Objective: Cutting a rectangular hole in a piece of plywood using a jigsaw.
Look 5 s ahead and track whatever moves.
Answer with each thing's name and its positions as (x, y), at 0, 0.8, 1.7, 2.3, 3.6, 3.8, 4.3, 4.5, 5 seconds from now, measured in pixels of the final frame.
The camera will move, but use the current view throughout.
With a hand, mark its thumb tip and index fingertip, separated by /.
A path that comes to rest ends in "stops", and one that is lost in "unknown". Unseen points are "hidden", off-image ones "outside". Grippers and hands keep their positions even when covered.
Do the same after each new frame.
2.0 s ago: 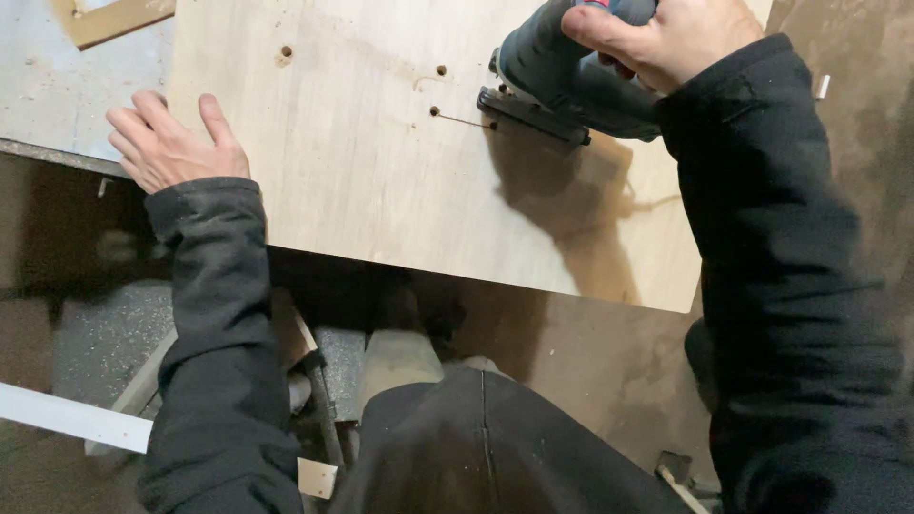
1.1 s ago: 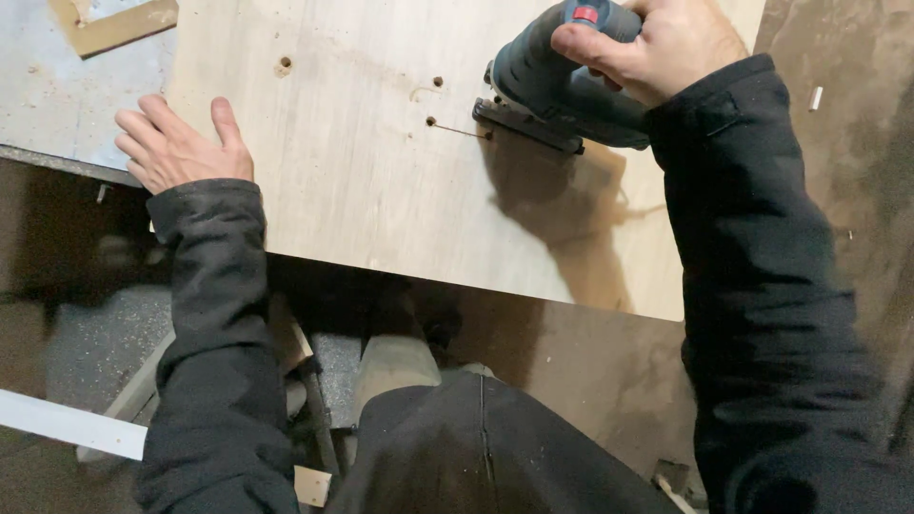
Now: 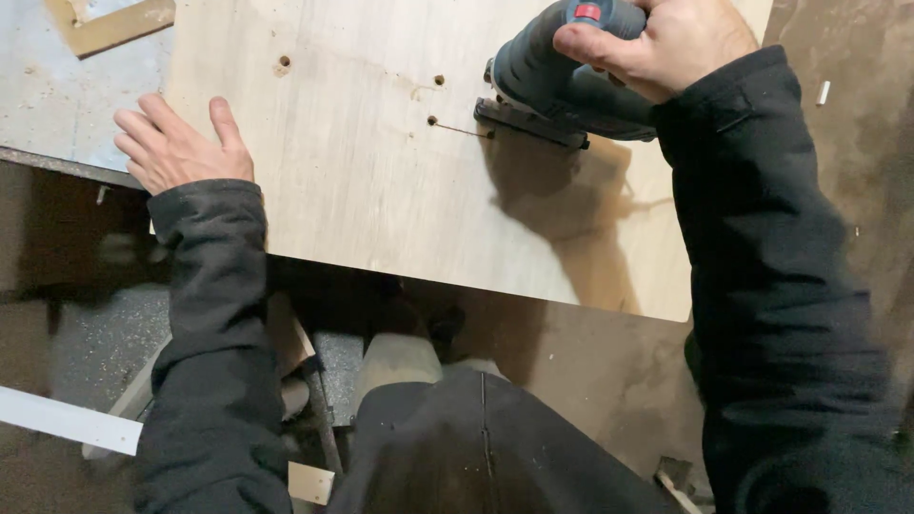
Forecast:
blue-grey corded jigsaw: (571, 74) (563, 79) (563, 79) (562, 79) (558, 82) stops
left hand: (218, 121)/(166, 119) (164, 128)/(82, 137) (170, 132)/(95, 134) (166, 127)/(88, 132) (172, 137)/(89, 133) (172, 136)/(89, 134) (170, 133)/(102, 137) stops
right hand: (574, 44)/(608, 18) (555, 46)/(591, 20) (559, 51)/(595, 32) (558, 49)/(596, 39) (556, 46)/(594, 34) (557, 48)/(597, 41) (551, 51)/(587, 40) (546, 49)/(586, 40) (549, 49)/(588, 30)

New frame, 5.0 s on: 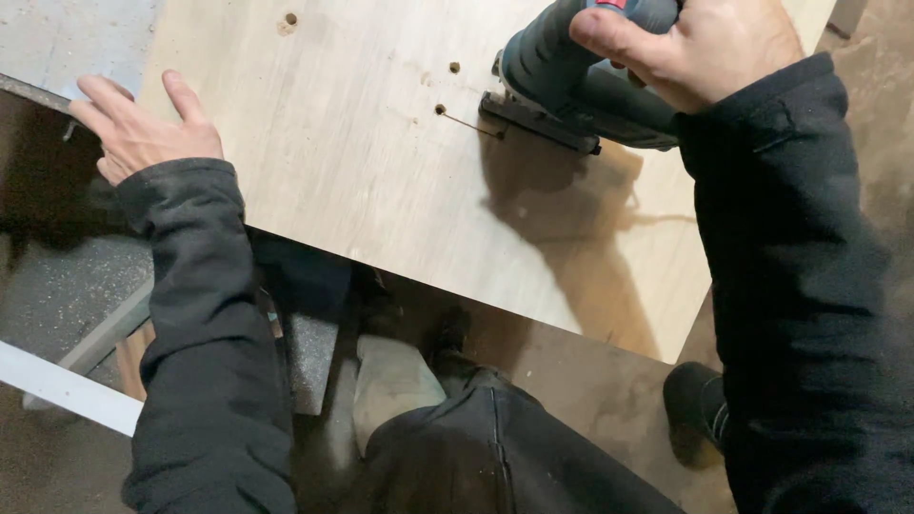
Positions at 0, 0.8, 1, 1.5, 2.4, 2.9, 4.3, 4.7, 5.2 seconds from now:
blue-grey corded jigsaw: (581, 71) (577, 69) (580, 70) (578, 69) (563, 52) (562, 52) (558, 52) stops
right hand: (583, 31)/(628, 17) (576, 26)/(626, 18) (581, 21)/(625, 29) (592, 29)/(627, 9) (557, 12)/(622, 31) (552, 12)/(620, 29) (551, 9)/(615, 23) (547, 9)/(617, 24) (546, 7)/(609, 19)

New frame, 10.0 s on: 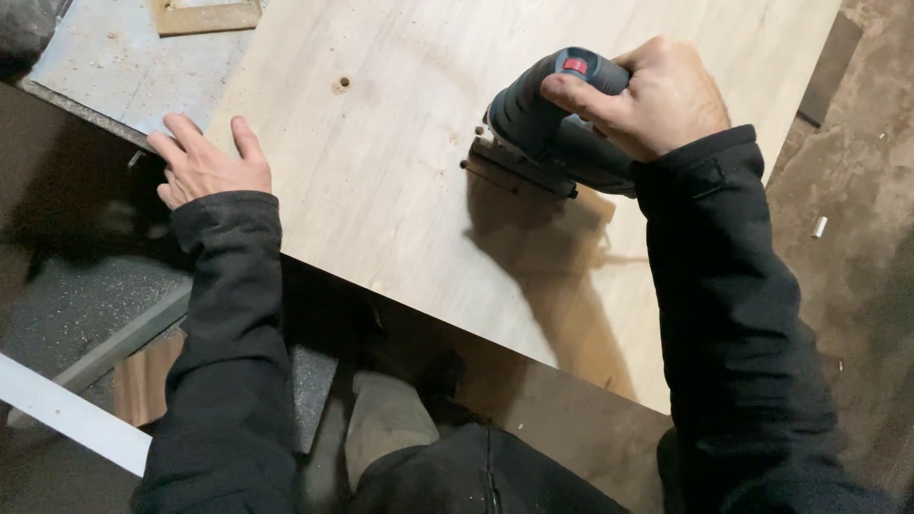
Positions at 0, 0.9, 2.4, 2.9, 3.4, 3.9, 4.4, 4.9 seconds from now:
blue-grey corded jigsaw: (557, 121) (555, 120) (557, 115) (557, 119) (554, 117) (560, 115) (548, 143) (512, 141)
left hand: (238, 124)/(187, 131) (240, 121)/(190, 129) (246, 119)/(193, 125) (250, 121)/(200, 129) (252, 120)/(198, 128) (255, 120)/(203, 126) (255, 134)/(206, 142) (436, 238)/(395, 238)
right hand: (554, 86)/(597, 105) (553, 82)/(592, 100) (554, 76)/(593, 99) (554, 83)/(595, 105) (551, 79)/(594, 101) (554, 105)/(588, 77) (536, 118)/(574, 96) (503, 119)/(528, 109)

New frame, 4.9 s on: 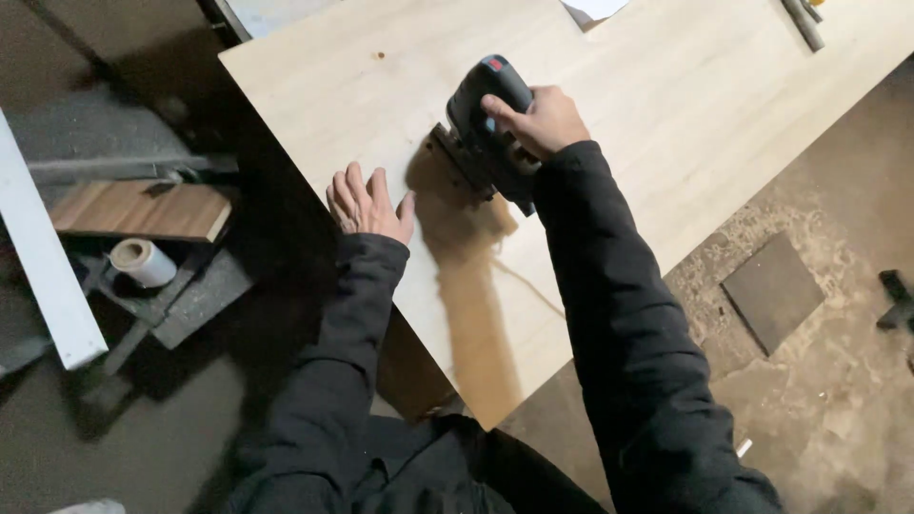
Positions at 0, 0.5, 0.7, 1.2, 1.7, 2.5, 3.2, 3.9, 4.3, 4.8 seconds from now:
blue-grey corded jigsaw: (490, 131) (538, 110) (563, 81) (522, 81) (495, 75) (478, 87) (460, 63) (466, 67) (461, 64) (459, 53)
left hand: (409, 195)/(379, 174) (396, 205)/(364, 177) (382, 192)/(348, 178) (312, 195)/(257, 203) (302, 192)/(259, 214) (305, 200)/(262, 220) (301, 198)/(257, 218) (296, 193)/(269, 223) (292, 197)/(268, 229) (297, 200)/(273, 230)
right hand: (486, 103)/(509, 120) (551, 83)/(560, 82) (582, 61)/(599, 47) (538, 66)/(539, 32) (518, 74)/(511, 39) (501, 89)/(490, 52) (463, 67)/(476, 3) (467, 62)/(493, 20) (459, 52)/(491, 12) (461, 41)/outside

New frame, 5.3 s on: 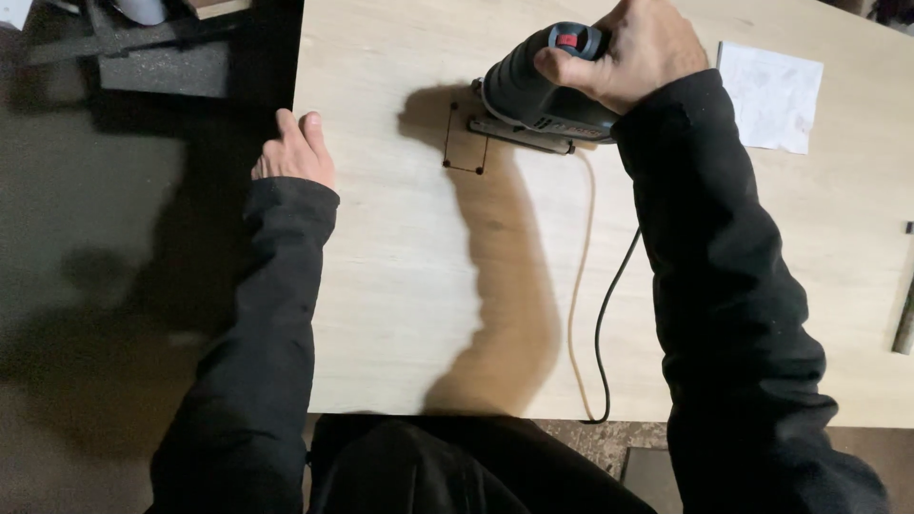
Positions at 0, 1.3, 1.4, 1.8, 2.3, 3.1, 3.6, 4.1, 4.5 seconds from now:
right hand: (547, 70)/(600, 58) (549, 75)/(602, 59) (550, 73)/(605, 59) (543, 69)/(596, 41) (543, 67)/(598, 56) (542, 62)/(578, 23) (541, 66)/(577, 26) (547, 59)/(587, 28) (550, 62)/(607, 49)

